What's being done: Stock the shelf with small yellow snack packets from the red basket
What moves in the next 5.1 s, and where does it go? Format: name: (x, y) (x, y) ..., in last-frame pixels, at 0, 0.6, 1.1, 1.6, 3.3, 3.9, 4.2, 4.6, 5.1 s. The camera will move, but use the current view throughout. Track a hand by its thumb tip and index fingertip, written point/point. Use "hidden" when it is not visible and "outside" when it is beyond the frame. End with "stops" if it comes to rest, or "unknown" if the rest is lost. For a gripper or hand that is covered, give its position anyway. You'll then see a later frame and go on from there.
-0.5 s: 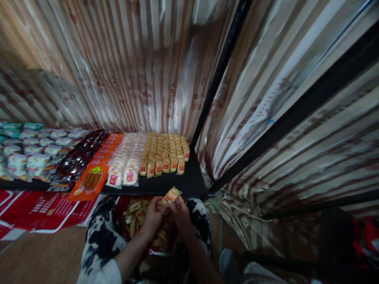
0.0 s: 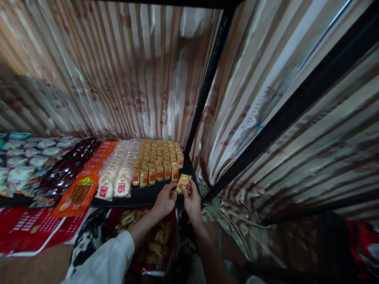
small yellow snack packet: (183, 183) (184, 167) (182, 167) stops
small yellow snack packet: hidden hidden hidden hidden hidden (148, 220) (165, 201) (185, 180) (183, 171)
left hand: (175, 192)/(178, 185) (181, 177)/(183, 176) (177, 177)/(178, 176) (176, 178)/(178, 177) unknown
right hand: (184, 187)/(188, 178) (185, 169)/(187, 162) (182, 167)/(183, 161) (182, 168)/(183, 162) (137, 230)/(136, 229) (151, 224)/(149, 219) (167, 208)/(166, 198) (187, 185)/(187, 179) (186, 173)/(186, 168)

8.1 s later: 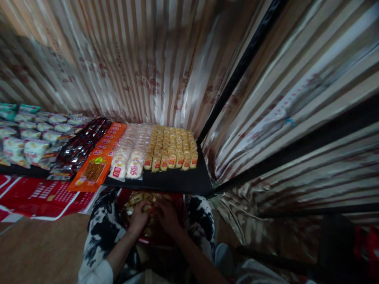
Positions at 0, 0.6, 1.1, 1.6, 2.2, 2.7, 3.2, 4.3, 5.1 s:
small yellow snack packet: hidden (180, 182) (202, 135) (202, 132) (199, 135) (199, 137) hidden (195, 137) (195, 137)
left hand: (148, 210)/(151, 205) (180, 179)/(179, 171) (201, 135)/(203, 130) (200, 131)/(204, 127) (197, 135)/(198, 135) (198, 136)/(199, 134) (204, 137)/(208, 136) (143, 215)/(145, 215) (146, 210)/(145, 201)
right hand: (157, 210)/(153, 203) (183, 183)/(181, 177) (205, 139)/(206, 134) (205, 138)/(203, 135) (203, 138)/(196, 139) unknown

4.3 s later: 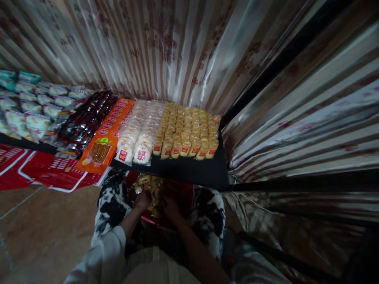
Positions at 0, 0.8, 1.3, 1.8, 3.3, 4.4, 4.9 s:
small yellow snack packet: hidden hidden (165, 191) (173, 193) (216, 167) (232, 121) (225, 125)
left hand: (150, 197)/(153, 197) (153, 196)/(153, 186) (160, 196)/(160, 186) (164, 192)/(166, 181) (214, 177)/(210, 168) (229, 120)/(230, 115) (224, 123)/(222, 120)
right hand: (162, 201)/(159, 197) (161, 197)/(159, 191) (172, 198)/(170, 188) (183, 207)/(180, 188) (227, 171)/(223, 163) (236, 130)/(231, 126) (228, 130)/(220, 127)

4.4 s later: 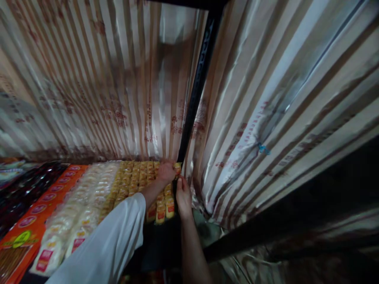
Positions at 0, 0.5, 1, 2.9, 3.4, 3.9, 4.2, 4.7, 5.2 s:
small yellow snack packet: hidden hidden hidden hidden outside outside (135, 260) (172, 182) (179, 175)
left hand: (174, 169)/(175, 164) (173, 172)/(172, 168) (172, 171)/(173, 170) outside outside outside/(117, 278) (133, 257)/(135, 242) (170, 180)/(171, 172) (178, 174)/(179, 170)
right hand: (180, 179)/(179, 174) (177, 179)/(172, 176) (177, 178)/(172, 179) outside outside outside/(125, 282) (142, 278)/(142, 249) (174, 201)/(176, 184) (181, 185)/(181, 178)

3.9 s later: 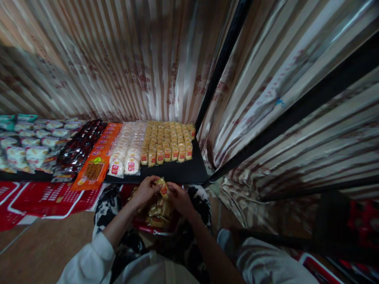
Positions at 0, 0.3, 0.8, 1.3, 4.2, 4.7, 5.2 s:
small yellow snack packet: (162, 188) (172, 171) (196, 132) (199, 132) (192, 135) stops
left hand: (162, 186)/(161, 181) (172, 169)/(171, 164) (195, 131)/(195, 126) (199, 131)/(199, 129) (139, 197)/(141, 193) (138, 197)/(140, 193) (145, 202)/(150, 195)
right hand: (168, 192)/(165, 184) (177, 179)/(176, 167) (198, 144)/(199, 134) (201, 138)/(201, 135) unknown

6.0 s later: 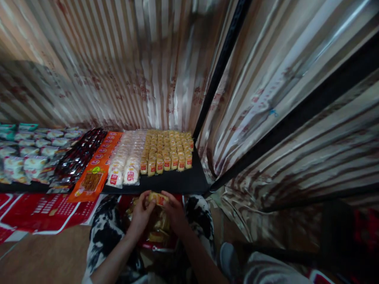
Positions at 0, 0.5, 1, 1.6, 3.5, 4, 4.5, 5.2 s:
small yellow snack packet: (158, 199) (186, 162) (200, 144) (196, 146) (193, 147) stops
left hand: (155, 199)/(152, 193) (184, 162)/(185, 156) (200, 142)/(202, 138) (196, 144)/(197, 144) unknown
right hand: (164, 201)/(162, 192) (192, 171)/(193, 161) (201, 153)/(203, 146) (197, 153)/(195, 150) (155, 209)/(151, 207) (156, 216)/(152, 210) (160, 211)/(156, 204) (161, 207)/(162, 198)

